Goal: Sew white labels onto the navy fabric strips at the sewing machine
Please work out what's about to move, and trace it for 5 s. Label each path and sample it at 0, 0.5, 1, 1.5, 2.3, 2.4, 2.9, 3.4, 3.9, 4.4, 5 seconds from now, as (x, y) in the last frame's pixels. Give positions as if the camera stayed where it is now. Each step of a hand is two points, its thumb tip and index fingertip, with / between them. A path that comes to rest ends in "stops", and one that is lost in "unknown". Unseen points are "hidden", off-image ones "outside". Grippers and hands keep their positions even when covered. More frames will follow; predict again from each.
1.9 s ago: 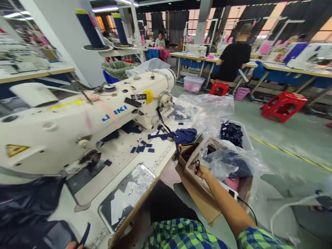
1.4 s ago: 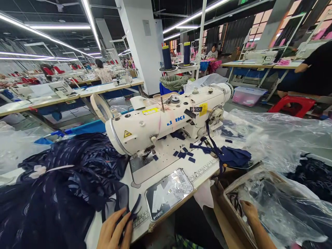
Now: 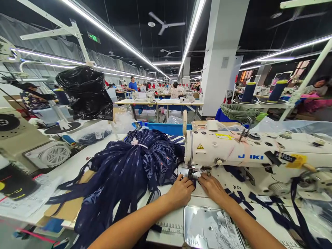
left hand: (191, 193)/(193, 191) (190, 194)/(192, 192) (188, 195)/(194, 193) (191, 192)/(197, 192) (192, 191)/(196, 192) (192, 190)/(196, 191) (192, 189)/(195, 188) (190, 188)/(195, 187) (190, 186)/(195, 185) (191, 185)/(194, 183) (192, 185)/(196, 181)
right hand: (201, 180)/(200, 185) (202, 182)/(199, 185) (203, 181)/(198, 184) (200, 179)/(200, 180) (200, 177)/(201, 181) (200, 177)/(201, 182) (200, 182)/(196, 182) (200, 182)/(195, 179) (201, 181)/(193, 177) (203, 179)/(193, 175) (202, 178)/(194, 173)

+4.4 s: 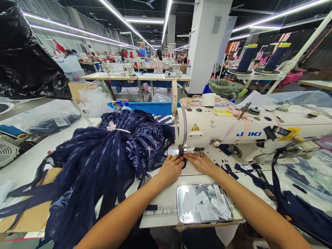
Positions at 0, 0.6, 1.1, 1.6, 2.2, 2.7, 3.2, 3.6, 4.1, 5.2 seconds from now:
left hand: (180, 167)/(184, 164) (182, 167)/(186, 162) (175, 162)/(180, 159) (174, 164)/(182, 161) (170, 166)/(181, 162) (169, 162)/(181, 158) (174, 158)/(177, 157) (171, 156)/(177, 151) stops
right hand: (192, 160)/(182, 157) (191, 158)/(183, 155) (186, 163)/(182, 161) (187, 162)/(182, 161) (187, 162)/(183, 162) (186, 163)/(182, 158) (185, 149)/(182, 151) (186, 155)/(183, 154) (185, 155)/(184, 154) (190, 154)/(185, 155)

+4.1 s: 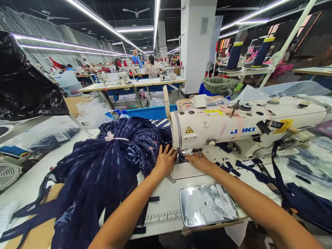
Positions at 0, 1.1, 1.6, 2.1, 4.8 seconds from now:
navy fabric strip: (181, 158) (182, 159) (183, 159) (184, 158) (189, 160)
right hand: (185, 157)/(184, 157) (190, 155)/(185, 157) (190, 154)/(188, 157) (190, 154)/(188, 156) (197, 157)/(191, 155)

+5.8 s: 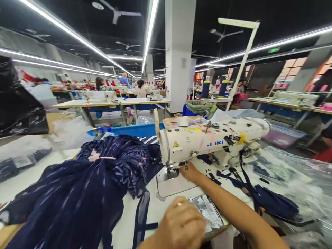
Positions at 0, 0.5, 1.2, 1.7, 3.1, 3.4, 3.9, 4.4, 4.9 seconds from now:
navy fabric strip: (142, 213) (145, 218) (147, 215) (147, 215) (147, 215) (149, 211) (158, 203) (171, 174) (173, 180)
left hand: (196, 228)/(206, 236) (153, 187)/(158, 189) (147, 182)/(151, 181) (146, 183)/(150, 183) (144, 195)/(150, 194) (132, 223)/(146, 218) (153, 211)/(155, 218) (171, 186)/(174, 190) (170, 198)/(176, 191)
right hand: (179, 166)/(178, 169) (179, 168)/(181, 170) (178, 167)/(180, 171) (180, 167)/(175, 169) (193, 177)/(196, 188) (215, 183)/(215, 186) (201, 175)/(200, 178) (184, 177)/(182, 175) (176, 177)/(175, 180)

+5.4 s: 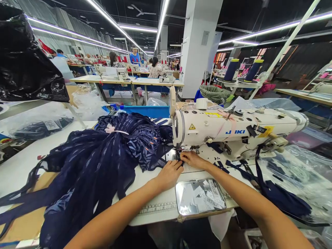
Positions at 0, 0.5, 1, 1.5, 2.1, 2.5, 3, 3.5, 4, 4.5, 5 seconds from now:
left hand: (176, 173)/(181, 172) (176, 172)/(182, 169) (177, 169)/(182, 164) (178, 166)/(182, 163) (178, 165)/(182, 159) (169, 163)/(178, 161) (172, 165)/(179, 160) (171, 166)/(179, 161) (169, 165)/(179, 160) (166, 160)/(177, 157) (170, 157)/(172, 156)
right hand: (182, 158)/(183, 161) (184, 162)/(180, 163) (187, 158)/(180, 156) (188, 158)/(180, 156) (187, 158)/(179, 154) (183, 160)/(179, 159) (184, 160)/(179, 160) (184, 161)/(179, 160) (183, 161)/(179, 159) (183, 158)/(179, 155) (181, 151)/(178, 152)

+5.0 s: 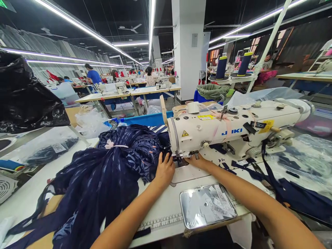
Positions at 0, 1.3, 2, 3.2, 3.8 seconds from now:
right hand: (183, 157)/(181, 158) (183, 159)/(181, 161) (185, 159)/(187, 164) (185, 159)/(183, 162) (186, 160)/(184, 160)

